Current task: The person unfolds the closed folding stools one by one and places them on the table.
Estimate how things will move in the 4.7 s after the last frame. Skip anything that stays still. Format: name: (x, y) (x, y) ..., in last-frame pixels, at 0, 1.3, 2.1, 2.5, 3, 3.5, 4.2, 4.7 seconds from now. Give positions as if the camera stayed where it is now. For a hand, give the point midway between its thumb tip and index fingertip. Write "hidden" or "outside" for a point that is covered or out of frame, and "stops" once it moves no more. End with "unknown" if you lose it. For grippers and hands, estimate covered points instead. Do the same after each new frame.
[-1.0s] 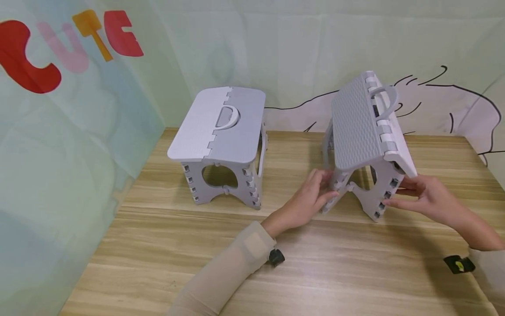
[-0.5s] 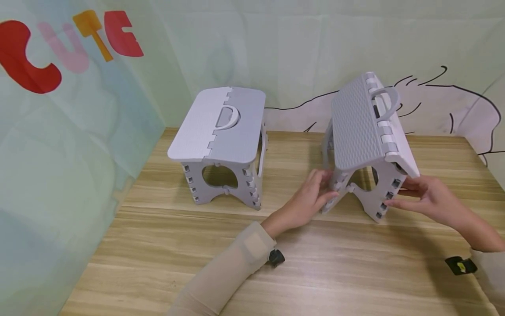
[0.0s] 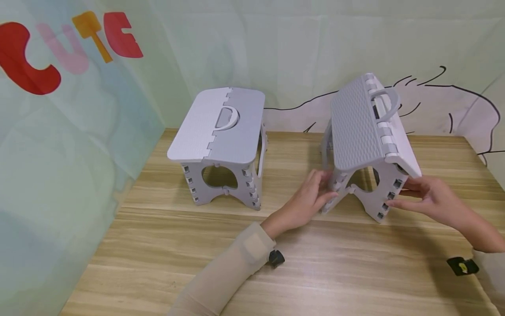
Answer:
left hand: (323, 185) (323, 185) (323, 185) (323, 185) (322, 184) (321, 185) (321, 181) (311, 148)
right hand: (380, 193) (384, 193) (385, 194) (386, 195) (387, 194) (387, 194) (387, 195) (409, 176)

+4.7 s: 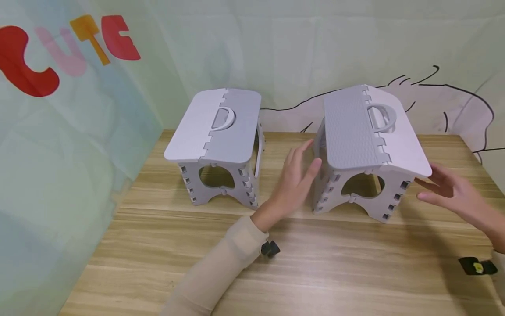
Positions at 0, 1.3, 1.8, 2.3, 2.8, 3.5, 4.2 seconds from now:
left hand: (306, 148) (355, 123) stops
right hand: (403, 175) (378, 122) (377, 124) unknown

